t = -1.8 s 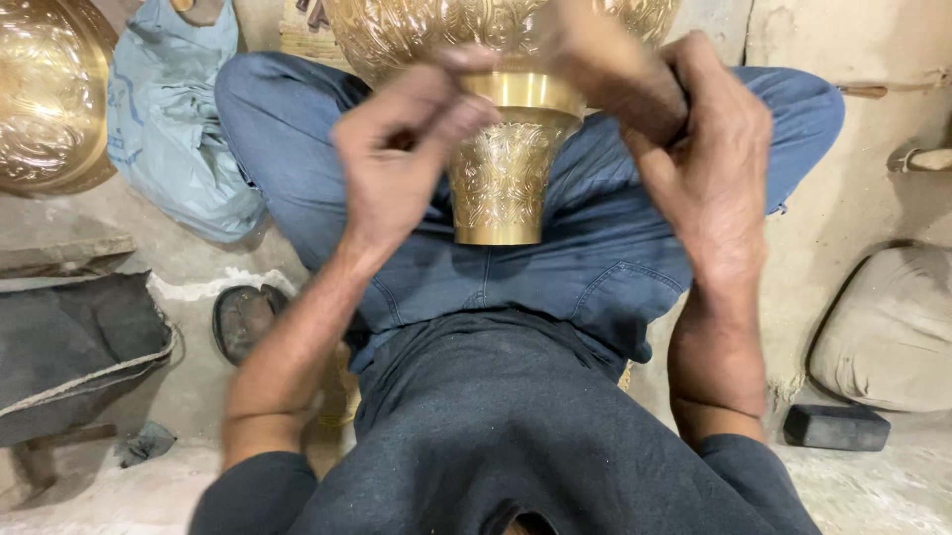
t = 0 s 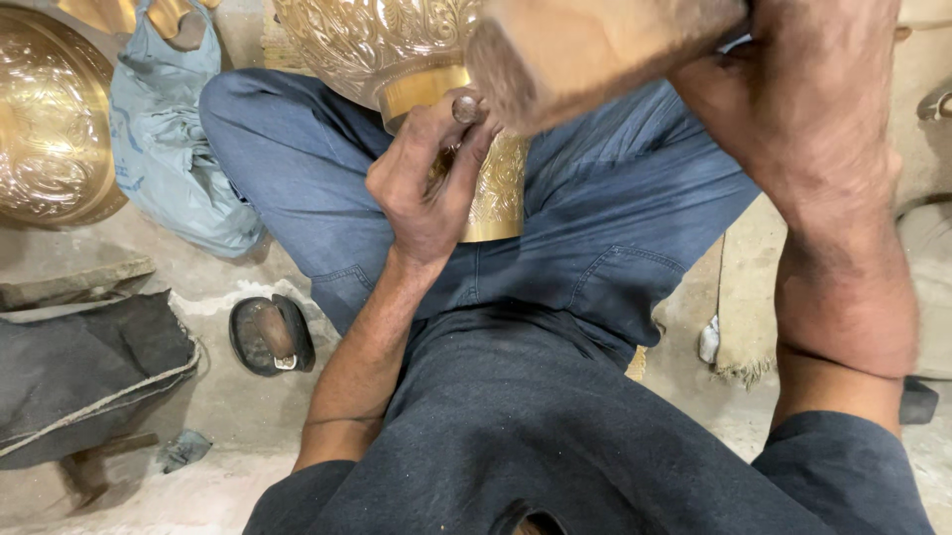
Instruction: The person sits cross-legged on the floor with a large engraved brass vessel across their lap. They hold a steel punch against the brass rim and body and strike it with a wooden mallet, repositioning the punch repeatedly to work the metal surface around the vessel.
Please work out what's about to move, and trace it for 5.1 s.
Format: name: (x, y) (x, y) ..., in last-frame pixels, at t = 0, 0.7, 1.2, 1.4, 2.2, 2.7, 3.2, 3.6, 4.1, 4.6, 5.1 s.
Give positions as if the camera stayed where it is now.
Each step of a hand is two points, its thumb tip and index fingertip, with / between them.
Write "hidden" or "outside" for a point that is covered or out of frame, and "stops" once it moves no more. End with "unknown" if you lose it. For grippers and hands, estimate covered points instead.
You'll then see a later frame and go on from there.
wooden mallet: hidden (573, 39) (552, 57) (553, 59) (535, 54) (544, 34) (566, 24) (535, 53) (526, 49) (511, 61) (524, 47)
steel punch: (466, 111) hidden hidden hidden hidden (473, 99) (474, 94) hidden hidden hidden hidden
left hand: (487, 128)/(460, 103) (499, 119)/(471, 100) (500, 122)/(472, 93) (503, 122)/(475, 96) (504, 122)/(476, 103) (500, 123)/(475, 99) (506, 120)/(479, 97) (506, 117)/(480, 93) (503, 119)/(479, 99) (498, 117)/(467, 100) (497, 122)/(472, 96)

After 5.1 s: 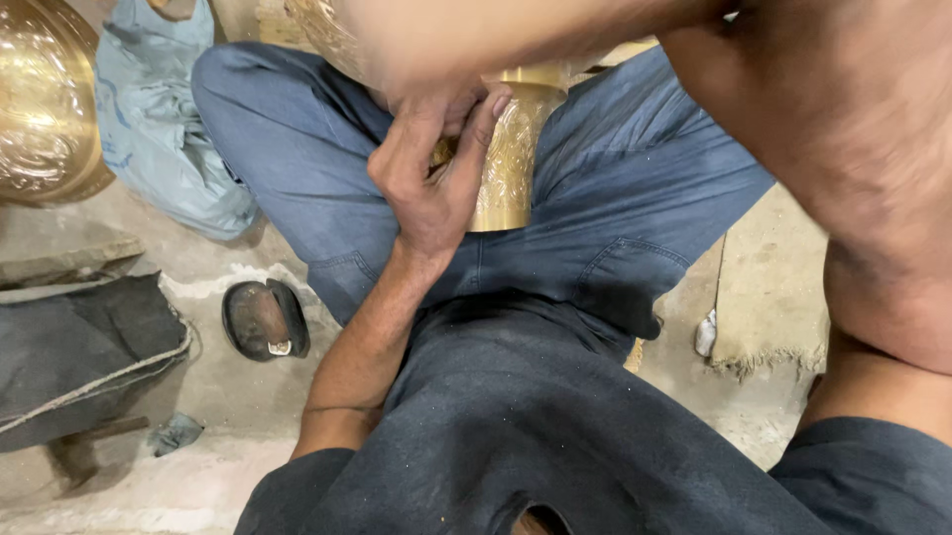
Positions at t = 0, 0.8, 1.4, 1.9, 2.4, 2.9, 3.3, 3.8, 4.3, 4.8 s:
wooden mallet: (528, 30) (520, 41) outside hidden hidden hidden (537, 29) (554, 18) (539, 7) hidden
steel punch: hidden hidden (474, 78) (478, 74) (481, 69) (483, 65) (491, 88) (495, 79) (496, 66) (498, 56)
left hand: (497, 107)/(472, 80) (496, 107)/(476, 92) (502, 104)/(478, 82) (509, 102)/(479, 66) (507, 99)/(479, 62) (508, 100)/(482, 59) (507, 94)/(484, 55) (512, 91)/(488, 62) (514, 92)/(486, 44) (514, 93)/(486, 46)
right hand: (713, 41)/(717, 45) (711, 37)/(726, 25) (698, 12)/(713, 7) (711, 39)/(721, 32) (697, 31)/(711, 25) (687, 30)/(706, 22) (690, 24)/(712, 18) (695, 15)/(719, 11) (693, 14)/(721, 11) unknown

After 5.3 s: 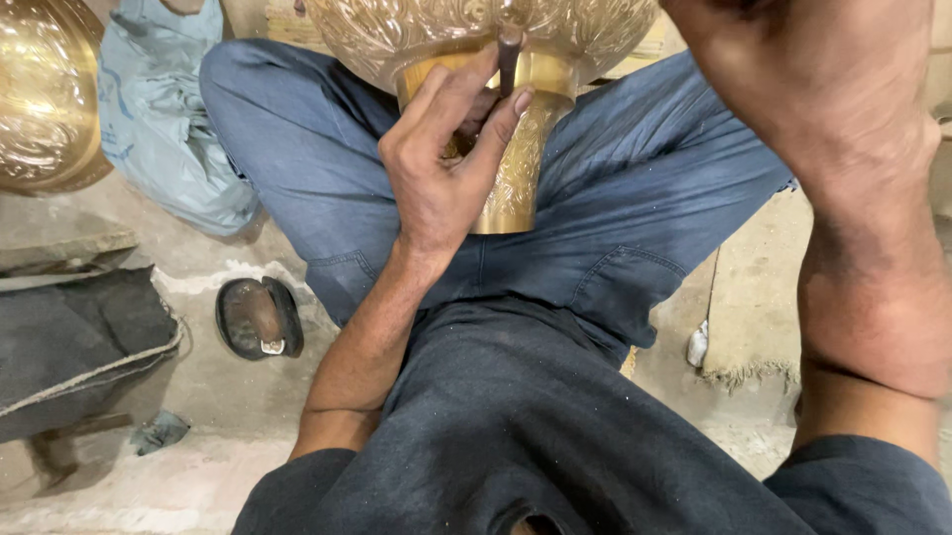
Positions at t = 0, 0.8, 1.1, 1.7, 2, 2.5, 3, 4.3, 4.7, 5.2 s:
wooden mallet: hidden hidden hidden (586, 34) (594, 24) (596, 22) (585, 8) hidden (573, 33) (574, 28)
steel punch: (507, 64) (511, 61) (512, 63) (516, 87) (519, 81) (519, 79) (502, 69) (504, 60) (503, 98) (507, 60)
right hand: (698, 25)/(726, 23) (672, 34)/(708, 36) (679, 36)/(706, 33) (701, 40)/(730, 30) (694, 46)/(729, 36) (710, 49)/(737, 24) (702, 30)/outside outside/(724, 10) (676, 22)/(715, 12) unknown

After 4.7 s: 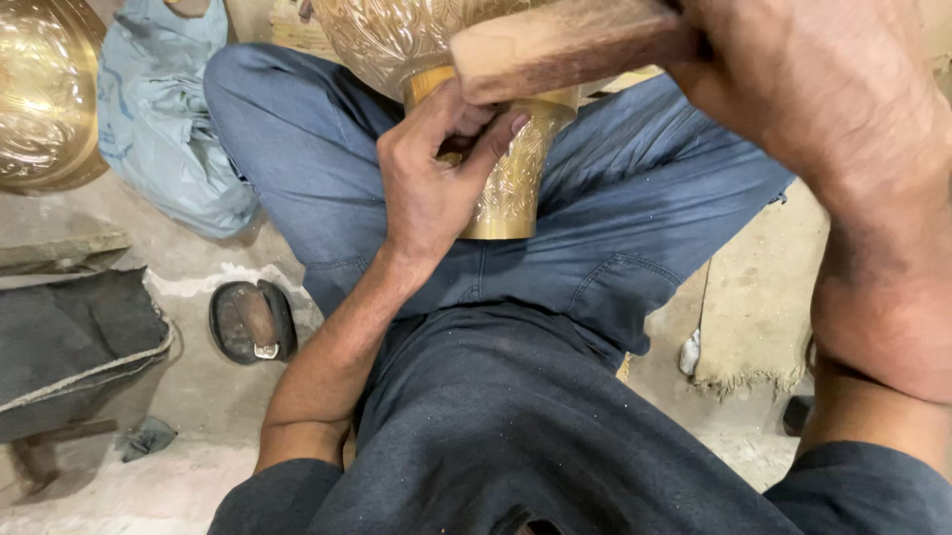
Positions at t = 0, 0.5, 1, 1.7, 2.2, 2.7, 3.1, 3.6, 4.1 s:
steel punch: (503, 108) (508, 72) (510, 92) (511, 76) (511, 78) (514, 77) stops

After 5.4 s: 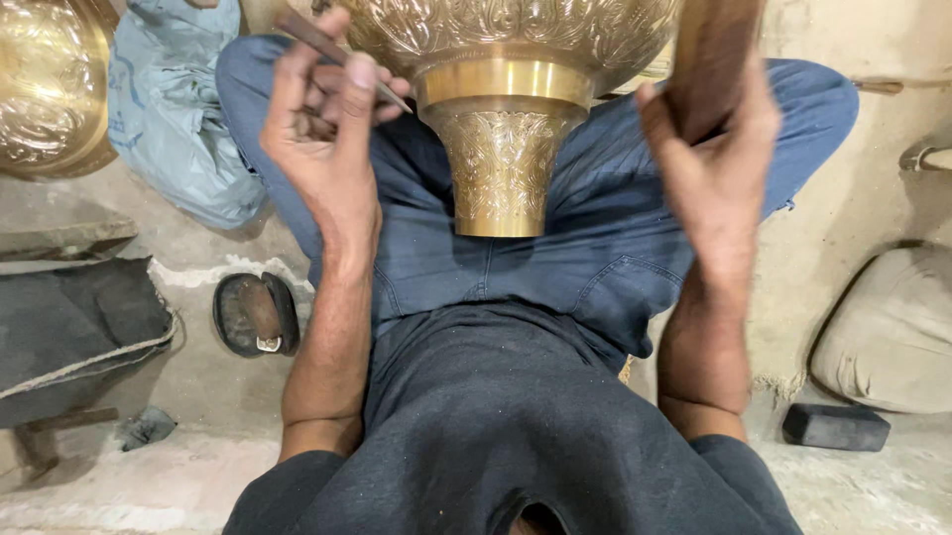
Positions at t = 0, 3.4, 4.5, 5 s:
steel punch: (339, 56) (497, 103) (508, 117) (514, 117)
left hand: (376, 69)/(348, 26) (518, 146)/(491, 98) (529, 148)/(505, 91) (532, 147)/(509, 91)

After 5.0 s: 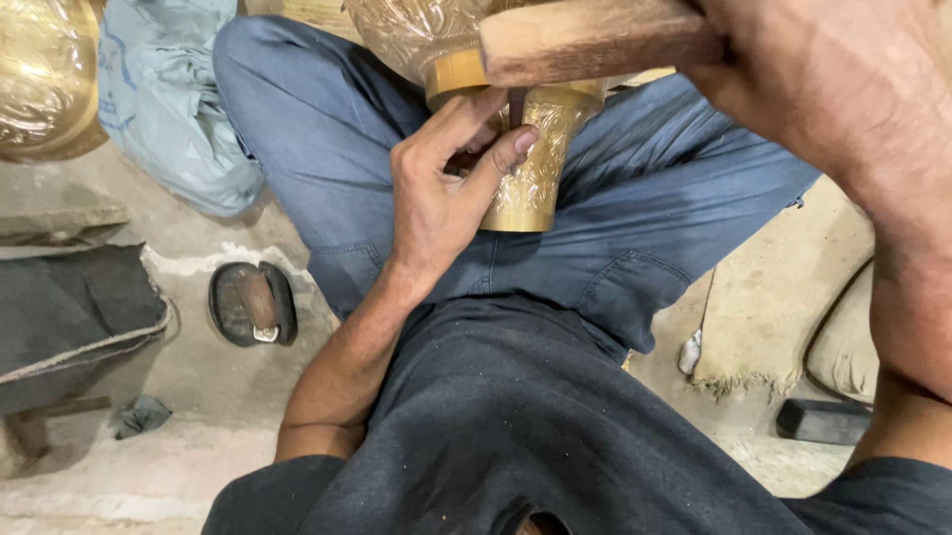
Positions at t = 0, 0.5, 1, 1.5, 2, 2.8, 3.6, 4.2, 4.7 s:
wooden mallet: (598, 40) (603, 28) (674, 22) (651, 71) (614, 110) (751, 89) (696, 92) (671, 89) (734, 107)
steel punch: (516, 107) (519, 97) (520, 92) (530, 98) (541, 111) (552, 106) (556, 108) (560, 110) (564, 116)
left hand: (533, 138)/(511, 80) (532, 142)/(513, 80) (531, 144)/(512, 85) (527, 144)/(525, 91) (532, 157)/(537, 107) (540, 155)/(542, 106) (542, 159)/(544, 109) (544, 158)/(540, 113) (543, 161)/(551, 113)
right hand: (688, 43)/(713, 51) (693, 52)/(710, 38) (671, 68)/(713, 35) (646, 118)/(689, 71) (620, 168)/(651, 114) (673, 118)/(713, 105) (652, 132)/(693, 92) (658, 140)/(692, 104) (653, 140)/(696, 116)

